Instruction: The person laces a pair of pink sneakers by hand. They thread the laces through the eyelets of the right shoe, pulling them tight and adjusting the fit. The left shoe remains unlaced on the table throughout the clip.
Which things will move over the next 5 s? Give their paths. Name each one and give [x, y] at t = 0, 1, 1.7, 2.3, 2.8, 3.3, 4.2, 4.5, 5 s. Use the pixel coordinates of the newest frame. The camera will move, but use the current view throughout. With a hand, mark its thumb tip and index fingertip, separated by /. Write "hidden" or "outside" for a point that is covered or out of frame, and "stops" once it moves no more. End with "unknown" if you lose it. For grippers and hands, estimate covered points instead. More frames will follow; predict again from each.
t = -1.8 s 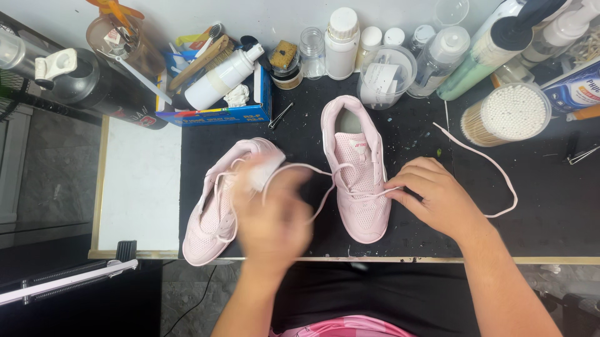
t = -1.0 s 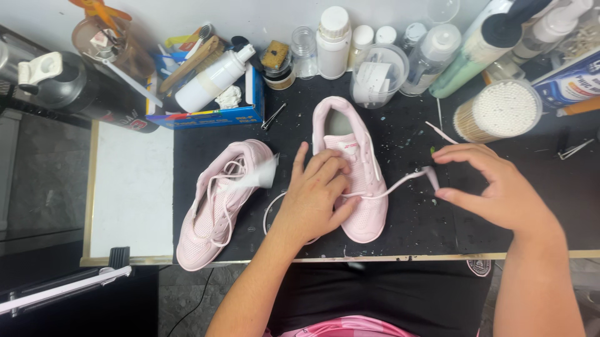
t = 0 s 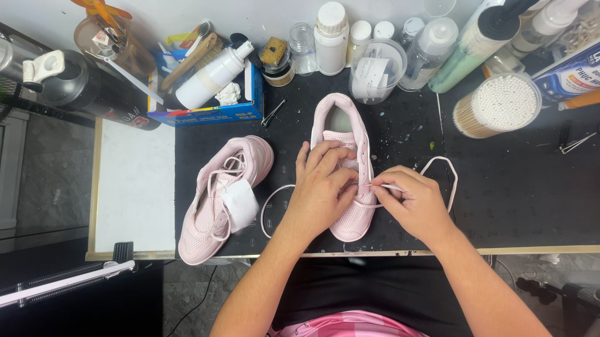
pink sneaker: [345, 167] [345, 168] [346, 169] [348, 165] [358, 161] [350, 162] [351, 158] [348, 159] [346, 164]
pink shoelace: [364, 202] [357, 194] [355, 195] [353, 189] [362, 182] [360, 184] [353, 182] stops
left hand: [353, 192]/[353, 183] [354, 191]/[355, 180] [348, 183]/[345, 178] [105, 183]/[107, 185] [75, 180]/[91, 184] [350, 182]/[350, 172] [355, 146]/[347, 136] [353, 157]/[340, 139] [351, 151]/[343, 155]
right hand: [375, 189]/[376, 183] [364, 191]/[365, 185] [373, 177]/[358, 167] [380, 169]/[367, 165] [379, 168]/[368, 162] [372, 190]/[373, 182] [352, 205]/[371, 143] [356, 203]/[369, 143] [359, 207]/[368, 150]

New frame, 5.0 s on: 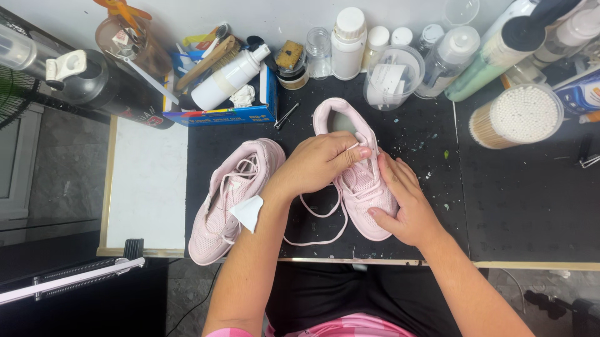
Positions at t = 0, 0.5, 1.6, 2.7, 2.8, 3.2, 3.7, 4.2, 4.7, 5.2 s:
pink sneaker: [358, 168] [351, 166] [350, 167] [342, 163] [342, 164] [343, 166] [347, 167] [355, 165] stops
pink shoelace: [363, 189] [341, 179] [359, 187] [347, 187] [348, 187] [342, 190] [342, 187] [361, 183] stops
left hand: [364, 155]/[355, 159] [340, 135]/[356, 142] [292, 168]/[302, 180] [320, 185]/[316, 179] [323, 187]/[318, 183] [329, 186]/[322, 188] [335, 184]/[337, 169] [334, 179]/[334, 171] [335, 179]/[332, 172] [345, 193]/[347, 181]
right hand: [370, 212]/[382, 156] [346, 191]/[349, 164] [551, 177]/[556, 174] [364, 213]/[365, 212] [363, 207]/[361, 204] [342, 187]/[338, 177] [344, 183]/[342, 173] [497, 133]/[491, 130] unknown

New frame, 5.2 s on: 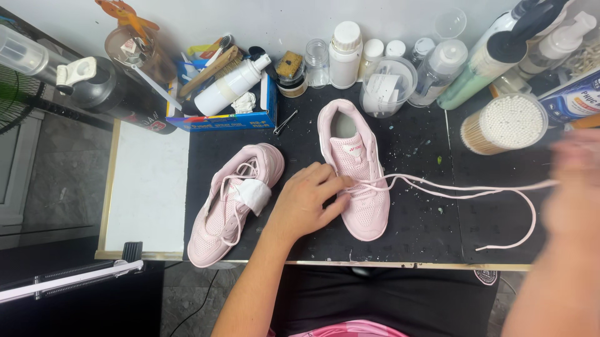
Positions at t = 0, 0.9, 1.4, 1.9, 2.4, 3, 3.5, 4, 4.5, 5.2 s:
pink shoelace: [363, 188] [359, 187] [366, 186] [368, 181] [372, 187] [363, 186] [374, 186] [377, 186] [375, 186] [366, 178]
left hand: [345, 197]/[347, 185] [350, 153]/[349, 137] [346, 153]/[346, 136] [378, 215]/[378, 193] [244, 182]/[254, 179] [251, 174]/[227, 151] [367, 183]/[364, 173] [368, 179]/[368, 169] [370, 180]/[369, 168] [351, 166]/[351, 163]
right hand: [548, 159]/[562, 151] [380, 181]/[387, 173] [398, 176]/[403, 173] [371, 212]/[388, 179] [409, 231]/[409, 196] [495, 241]/[495, 235] [396, 178]/[395, 170] [389, 175]/[392, 170] [381, 177]/[388, 172] [368, 182]/[374, 141]

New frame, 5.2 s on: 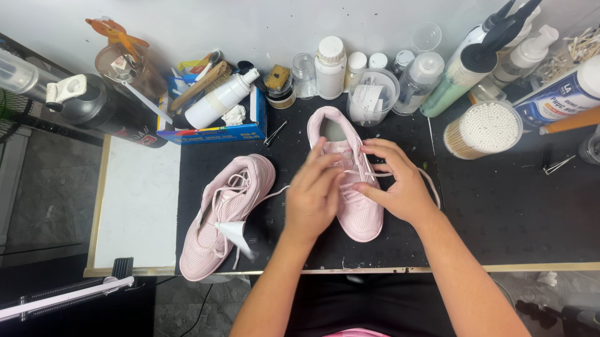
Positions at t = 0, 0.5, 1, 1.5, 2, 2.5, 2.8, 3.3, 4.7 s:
pink shoelace: [354, 185] [351, 186] [358, 187] [366, 190] [355, 191] [352, 190] [351, 189] [351, 188] [343, 196]
left hand: [340, 174]/[340, 171] [123, 187]/[129, 189] [348, 190]/[336, 177] [357, 189]/[356, 179] [335, 169]/[329, 167] [312, 149]/[317, 161] [316, 146]/[313, 165] [352, 149]/[347, 126] [321, 127]/[336, 145]
right hand: [357, 189]/[362, 150] [355, 191]/[360, 148] [348, 212]/[369, 149] [348, 211]/[372, 154] [342, 213]/[367, 155] [343, 212]/[369, 156] [344, 211]/[370, 156] [343, 211]/[366, 162] [336, 211]/[366, 165]

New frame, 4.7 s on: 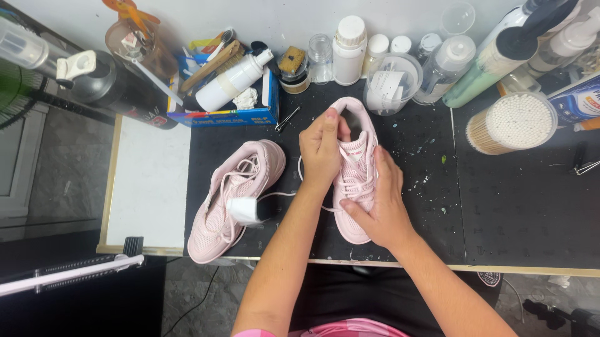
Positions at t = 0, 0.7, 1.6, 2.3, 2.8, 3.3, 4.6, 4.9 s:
pink sneaker: [355, 170] [351, 170] [346, 171] stops
pink shoelace: [354, 185] [354, 185] [350, 188] [352, 188] [348, 185] [336, 184] [337, 185] [350, 184]
left hand: [332, 111]/[348, 131] [299, 177]/[302, 175] [281, 191]/[286, 163] [342, 241]/[330, 238] [333, 190]/[333, 175] [320, 174]/[315, 165] [328, 172]/[330, 156] [332, 170]/[336, 156]
right hand: [346, 201]/[379, 152] [462, 173]/[464, 159] [371, 215]/[366, 204] [357, 209]/[352, 177] [343, 190]/[352, 176] [344, 179]/[338, 167] [337, 178]/[335, 168] [362, 166]/[361, 161]

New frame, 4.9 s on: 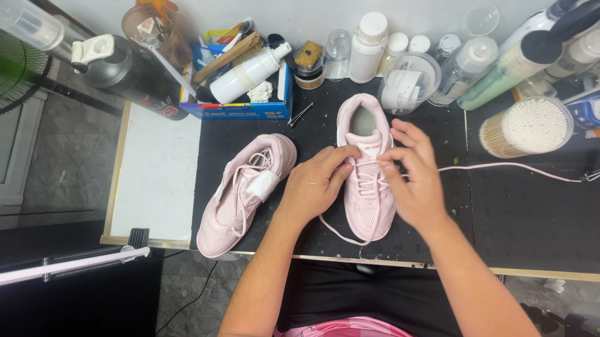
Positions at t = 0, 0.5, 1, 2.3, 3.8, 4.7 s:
pink sneaker: [367, 168] [366, 166] [368, 168] [378, 167] [379, 158] [381, 162]
pink shoelace: [368, 182] [368, 180] hidden [376, 178] [382, 173] [394, 179]
left hand: [352, 167]/[357, 153] [345, 167]/[349, 155] [350, 168]/[355, 154] [370, 145]/[372, 130] [160, 133]/[156, 115] [382, 169]/[387, 145]
right hand: [382, 164]/[381, 159] [558, 155]/[551, 158] unknown

